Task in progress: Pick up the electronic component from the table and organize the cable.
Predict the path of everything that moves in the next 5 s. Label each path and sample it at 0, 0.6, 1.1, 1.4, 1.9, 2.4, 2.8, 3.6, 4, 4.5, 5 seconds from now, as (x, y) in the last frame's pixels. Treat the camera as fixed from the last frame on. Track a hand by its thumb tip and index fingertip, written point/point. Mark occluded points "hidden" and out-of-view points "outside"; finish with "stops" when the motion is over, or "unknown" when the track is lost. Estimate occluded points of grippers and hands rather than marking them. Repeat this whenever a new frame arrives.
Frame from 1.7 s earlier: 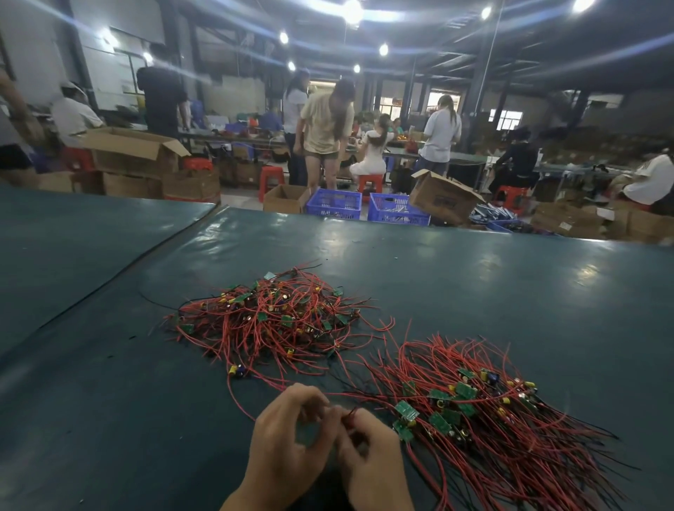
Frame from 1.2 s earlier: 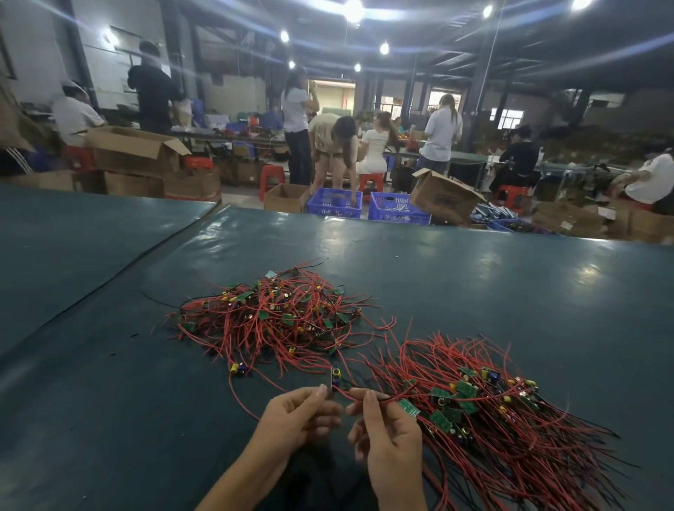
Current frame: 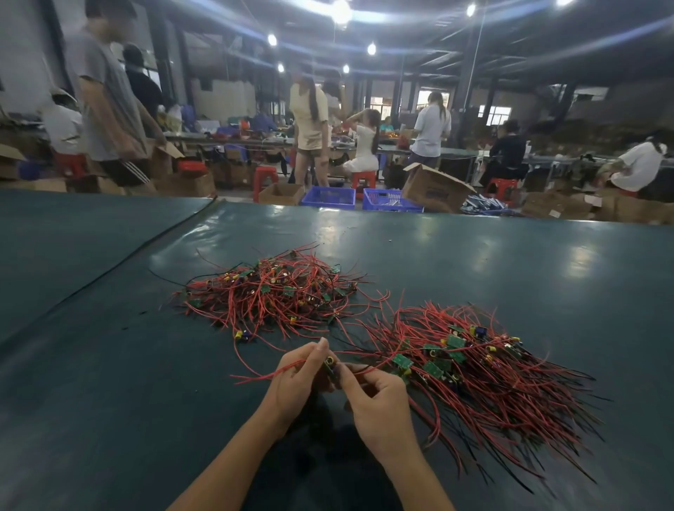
small circuit board with red and black wires: (331, 365) (346, 357) (346, 365) (341, 367) (344, 368) (342, 362) (340, 363) (324, 354) (328, 343) (356, 356) (341, 347)
left hand: (327, 337)/(338, 367) (330, 343)/(344, 372) (334, 347)/(342, 380) (351, 366)/(350, 379) (350, 364)/(341, 387) (343, 358)/(340, 380) (343, 358)/(336, 383) (339, 347)/(339, 362) (318, 330)/(337, 339) (359, 364)/(357, 352) (339, 351)/(345, 348)
right hand: (336, 365)/(327, 368) (364, 349)/(350, 371) (362, 345)/(354, 376) (356, 349)/(346, 368) (378, 347)/(364, 352) (365, 340)/(355, 364) (402, 338)/(388, 340) (309, 367)/(311, 350) (351, 341)/(335, 364) (367, 341)/(354, 349) (381, 334)/(370, 356)

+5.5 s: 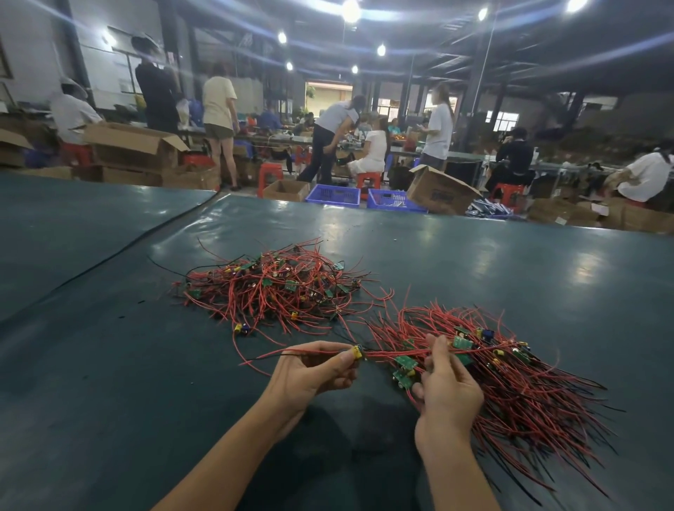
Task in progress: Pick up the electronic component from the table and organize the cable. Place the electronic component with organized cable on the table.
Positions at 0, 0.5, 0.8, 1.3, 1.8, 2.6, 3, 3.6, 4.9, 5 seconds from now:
small circuit board with red and black wires: (355, 353) (385, 342) (435, 335) (413, 357) hidden hidden hidden hidden hidden hidden
small circuit board with red and black wires: (242, 329) (242, 329) (249, 330) (260, 333) (271, 335) (373, 357) (366, 359) (338, 335) (361, 353) (362, 353)
left hand: (353, 356)/(356, 351) (349, 367)/(378, 333) (275, 337)/(278, 305) (274, 330)/(261, 320) (272, 316)/(286, 330) (353, 383)/(366, 333) (357, 364)/(366, 345) (328, 326)/(335, 333) (370, 353)/(361, 312) (365, 347)/(345, 299)
right hand: (438, 335)/(422, 338) (386, 336)/(370, 346) (427, 335)/(428, 330) (380, 361)/(395, 340) (360, 361)/(365, 342) (355, 363)/(350, 365) (354, 371)/(347, 357) (331, 368)/(339, 351) (368, 343)/(385, 354) (367, 342)/(378, 348)

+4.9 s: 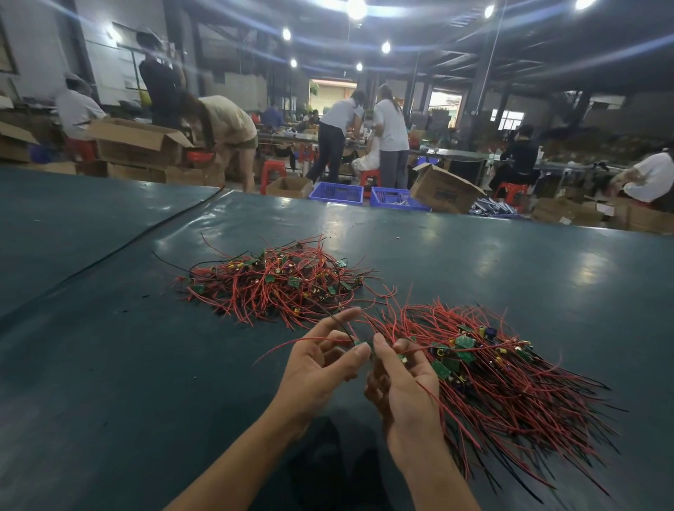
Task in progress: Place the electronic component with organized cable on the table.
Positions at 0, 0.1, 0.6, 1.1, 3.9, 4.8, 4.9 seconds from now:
small circuit board with red and black wires: (364, 349) (365, 349) (353, 347) (349, 344) (349, 361) (336, 346) (337, 345)
left hand: (373, 349)/(365, 308) (368, 343)/(348, 295) (366, 348)/(364, 351) (355, 334)/(348, 357) (372, 342)/(371, 394) (357, 338)/(336, 380) (357, 337)/(338, 378)
right hand: (371, 339)/(388, 350) (371, 338)/(381, 345) (369, 333)/(356, 330) (418, 328)/(401, 326) (373, 339)/(357, 343) (414, 330)/(393, 336) (381, 331)/(359, 348)

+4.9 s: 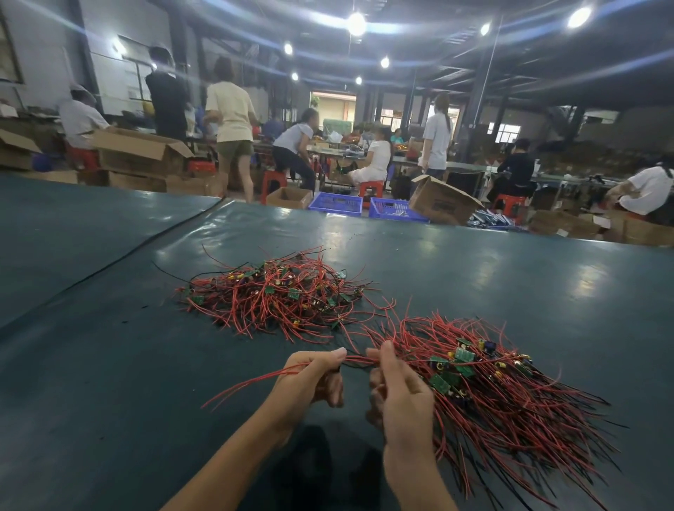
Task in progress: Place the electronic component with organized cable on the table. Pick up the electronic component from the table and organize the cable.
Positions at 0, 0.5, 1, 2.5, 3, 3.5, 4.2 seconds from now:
small circuit board with red and black wires: (336, 359) (384, 360) (417, 370) (407, 372) stops
small circuit board with red and black wires: hidden hidden hidden (359, 374) (335, 361) (354, 360) (346, 359)
left hand: (357, 350)/(337, 392) (358, 353)/(352, 375) (265, 333)/(246, 308) (369, 382)/(367, 393) (335, 341)/(348, 352) (363, 364)/(366, 347) (346, 343)/(368, 375)
right hand: (380, 345)/(358, 362) (409, 351)/(380, 384) (426, 348)/(407, 347) (360, 368)/(352, 360) (332, 393)/(317, 393) (352, 354)/(336, 357) (359, 355)/(349, 359)

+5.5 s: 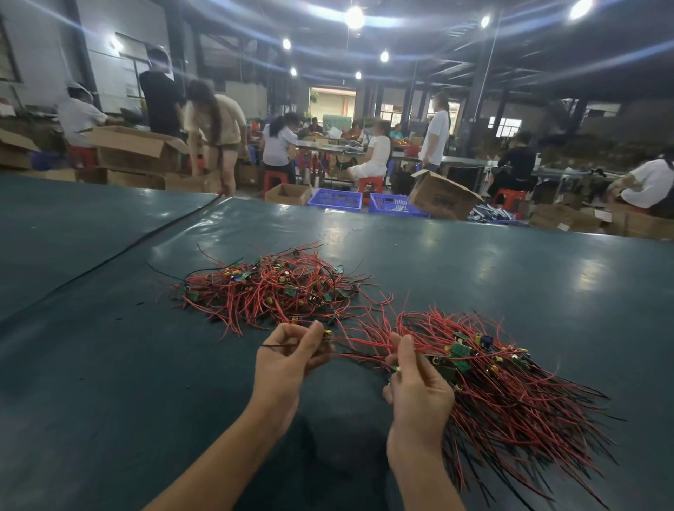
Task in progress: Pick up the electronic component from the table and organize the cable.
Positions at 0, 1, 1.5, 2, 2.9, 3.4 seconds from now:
small circuit board with red and black wires: (325, 339) (324, 357) (363, 372) (357, 359) (348, 363) (345, 375)
right hand: (402, 337)/(388, 336) (348, 346)/(322, 360) (376, 342)/(367, 354) (372, 342)/(364, 358) (414, 340)/(399, 342) (359, 352)/(348, 399)

